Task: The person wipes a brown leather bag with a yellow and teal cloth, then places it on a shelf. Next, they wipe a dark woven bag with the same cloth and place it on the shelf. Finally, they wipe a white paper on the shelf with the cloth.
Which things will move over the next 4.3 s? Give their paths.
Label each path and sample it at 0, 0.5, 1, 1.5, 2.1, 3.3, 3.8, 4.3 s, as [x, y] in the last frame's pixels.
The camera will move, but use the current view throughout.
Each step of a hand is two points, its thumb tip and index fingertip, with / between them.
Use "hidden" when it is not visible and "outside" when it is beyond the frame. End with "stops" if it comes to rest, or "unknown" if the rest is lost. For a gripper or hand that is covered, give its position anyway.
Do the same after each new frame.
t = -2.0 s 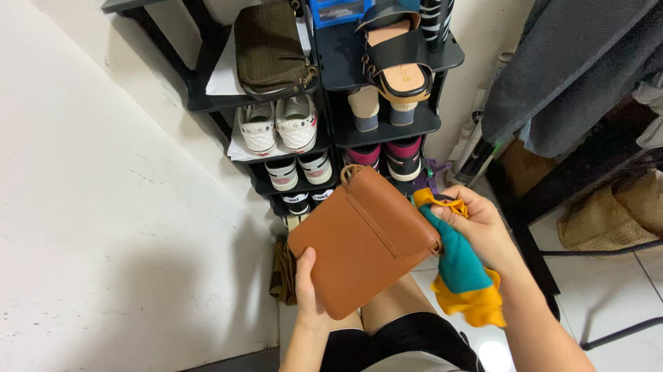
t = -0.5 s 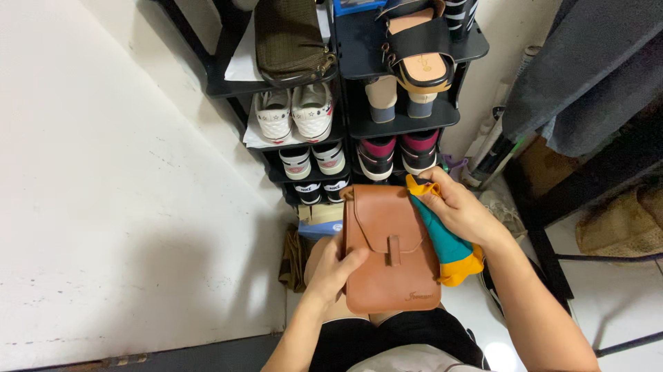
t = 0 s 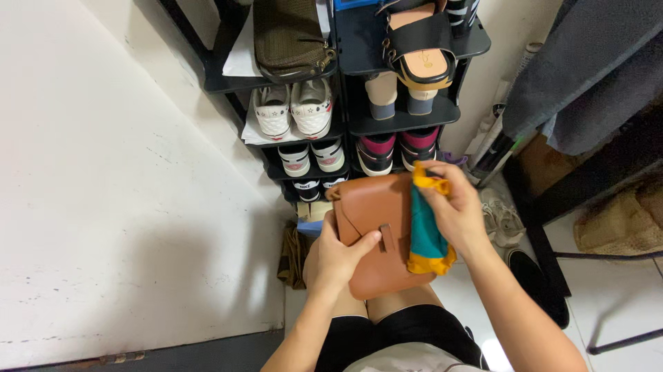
brown leather bag: [383, 235] [368, 220] [368, 225] [374, 231] [368, 220] [372, 211] [380, 208] [371, 218]
yellow and teal cloth: [428, 223] [413, 261] [414, 258] [423, 259] [400, 263] [396, 273] [387, 269] [384, 272]
left hand: [377, 234]/[349, 209] [371, 229]/[335, 207] [369, 234]/[339, 210] [365, 235]/[346, 212] [351, 236]/[335, 213] [341, 234]/[339, 215] [343, 242]/[342, 215] [333, 230]/[335, 213]
right hand: [422, 186]/[425, 170] [407, 234]/[408, 214] [407, 230]/[405, 214] [416, 224]/[414, 207] [393, 238]/[393, 220] [389, 255]/[383, 234] [378, 245]/[371, 227] [388, 267]/[369, 243]

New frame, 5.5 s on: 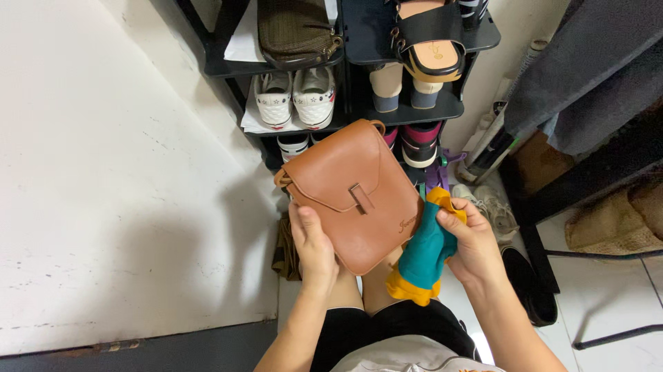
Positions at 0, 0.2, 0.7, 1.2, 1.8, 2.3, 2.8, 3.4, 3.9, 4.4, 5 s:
brown leather bag: [353, 196] [356, 196] [355, 194] [352, 194] [335, 192] [290, 149] outside outside outside stops
yellow and teal cloth: [425, 250] [422, 247] [391, 278] [395, 278] [436, 241] [376, 236] [329, 111] [331, 130] [344, 150] [361, 190] [378, 208]
left hand: [302, 210]/[307, 189] [333, 210]/[319, 189] [328, 213]/[321, 197] [319, 215]/[316, 197] [305, 214]/[292, 193] [270, 177]/[248, 153] outside outside outside [303, 64]/[277, 50] [268, 57]/[246, 36]
right hand: [442, 213]/[444, 203] [434, 213]/[441, 204] [394, 260]/[398, 245] [399, 258]/[405, 248] [439, 199]/[440, 188] [368, 197]/[366, 189] [319, 63]/[316, 43] [324, 82]/[318, 75] [338, 103]/[334, 98] [373, 146]/[368, 142] [390, 166]/[375, 166]

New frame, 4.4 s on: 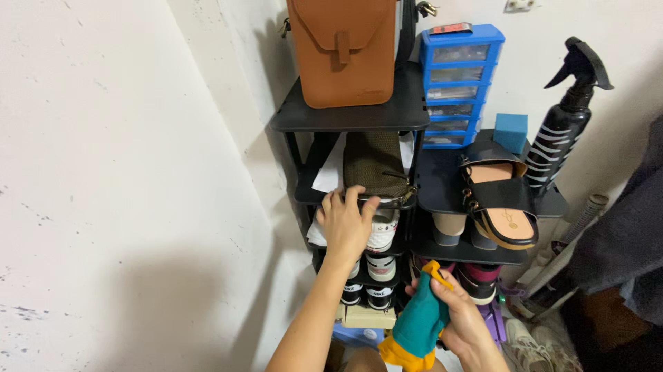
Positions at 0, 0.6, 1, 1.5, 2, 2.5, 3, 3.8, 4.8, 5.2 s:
yellow and teal cloth: [418, 320] [433, 342] [437, 345] [439, 353] [448, 336] [456, 329] [438, 368] [442, 347] [455, 351] outside
dark olive woven bag: [374, 165] [374, 165] [367, 178] [369, 174] [358, 189] [370, 242] [437, 280] [435, 286] [423, 275] [426, 271]
left hand: [381, 201]/[361, 186] [348, 184]/[333, 166] [349, 201]/[334, 205] [339, 189]/[329, 182] [325, 219]/[326, 206] [313, 301]/[332, 267] [418, 360]/[409, 314] [401, 360]/[395, 304] [382, 337]/[391, 300] [381, 323]/[391, 302]
right hand: [434, 280]/[427, 273] [448, 301]/[430, 295] [451, 303]/[435, 297] [451, 312]/[439, 298] [464, 298]/[455, 280] [468, 281]/[462, 264] [423, 346]/[419, 324] [448, 329]/[429, 305] [462, 328]/[453, 317] [439, 352]/[426, 338]

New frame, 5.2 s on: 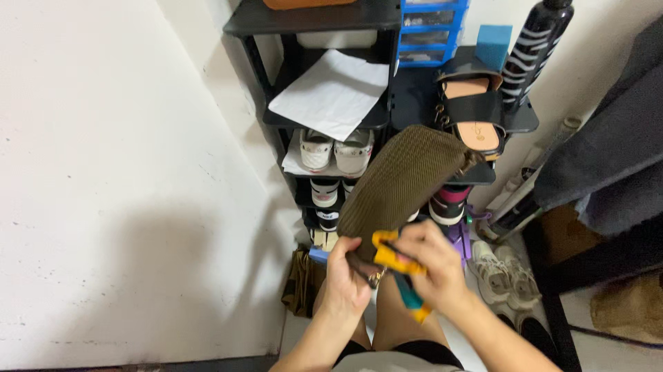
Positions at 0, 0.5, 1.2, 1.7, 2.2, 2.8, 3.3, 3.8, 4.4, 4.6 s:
yellow and teal cloth: [401, 275] [418, 223] [409, 251] [462, 199] [441, 245] [431, 242] [449, 266] [479, 266] [408, 254] [401, 251]
dark olive woven bag: [402, 189] [397, 186] [408, 200] [399, 197] [413, 200] [410, 209] [409, 270] [406, 278] [360, 317] [353, 323]
left hand: [356, 239]/[367, 221] [361, 236]/[377, 226] [365, 256]/[385, 250] [363, 258]/[377, 239] [386, 249]/[376, 214] [381, 257]/[396, 230] [392, 265]/[405, 238] [388, 266]/[387, 248] [403, 262]/[409, 230] [396, 270]/[403, 229]
right hand: [408, 259]/[396, 245] [429, 207]/[425, 191] [418, 234]/[408, 218] [476, 167]/[486, 159] [454, 224]/[452, 209] [445, 225]/[437, 200] [438, 244]/[429, 223] [479, 228]/[475, 202] [411, 261]/[410, 240] [409, 261]/[403, 241]

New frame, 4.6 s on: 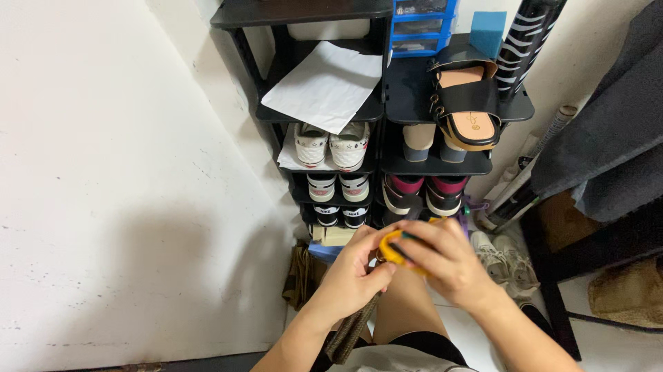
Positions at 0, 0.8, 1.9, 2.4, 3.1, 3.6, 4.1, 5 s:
yellow and teal cloth: [399, 249] [423, 233] [408, 250] [437, 249] [432, 231] [413, 249] [436, 225] [410, 237]
dark olive woven bag: [352, 323] [386, 326] [413, 314] [395, 309] [377, 301] [390, 317] [405, 275] [391, 258]
left hand: [394, 268]/[401, 227] [402, 258]/[412, 215] [390, 236]/[404, 201] [409, 267]/[403, 206] [406, 265]/[411, 222] [402, 275]/[413, 222] [387, 274]/[401, 234] [397, 263]/[385, 234]
right hand: [407, 259]/[400, 239] [436, 222]/[420, 199] [427, 258]/[406, 241] [450, 238]/[437, 214] [440, 227]/[433, 194] [409, 264]/[403, 238] [435, 229]/[450, 205] [406, 238]/[420, 216]

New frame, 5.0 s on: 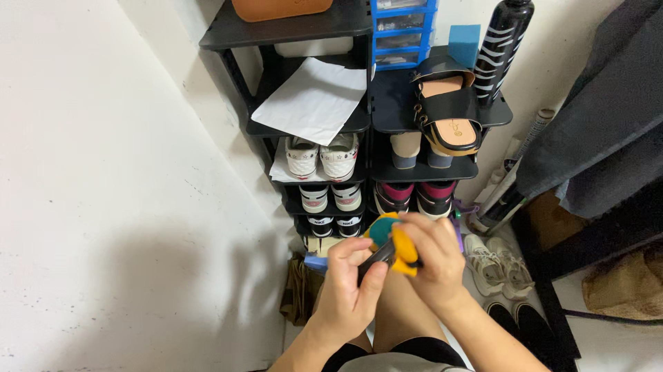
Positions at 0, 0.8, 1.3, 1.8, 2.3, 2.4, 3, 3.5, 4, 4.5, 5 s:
yellow and teal cloth: [394, 242] [413, 242] [406, 253] [418, 267] [471, 300] [476, 302] [525, 285] [546, 280] [562, 260] [574, 246] [562, 251]
dark olive woven bag: [375, 263] [389, 255] [392, 302] [372, 298] [391, 327] [391, 322] [410, 320] [422, 300] [427, 293] [434, 278] [422, 272]
left hand: [382, 268]/[368, 241] [391, 263]/[386, 228] [392, 253]/[391, 232] [376, 228]/[376, 213] [364, 217]/[355, 227] [362, 222]/[358, 232] [373, 236]/[394, 253] [361, 222]/[382, 213] [325, 213]/[327, 207] [355, 178]/[360, 182] [353, 243]/[351, 216]
right hand: [390, 243]/[401, 221] [415, 241]/[418, 209] [400, 256]/[407, 229] [415, 242]/[418, 232] [434, 258]/[423, 259] [438, 258]/[420, 255] [470, 253]/[449, 271] [495, 238]/[478, 253] [515, 216]/[504, 232] [567, 200]/[554, 211] [543, 201]/[535, 213]

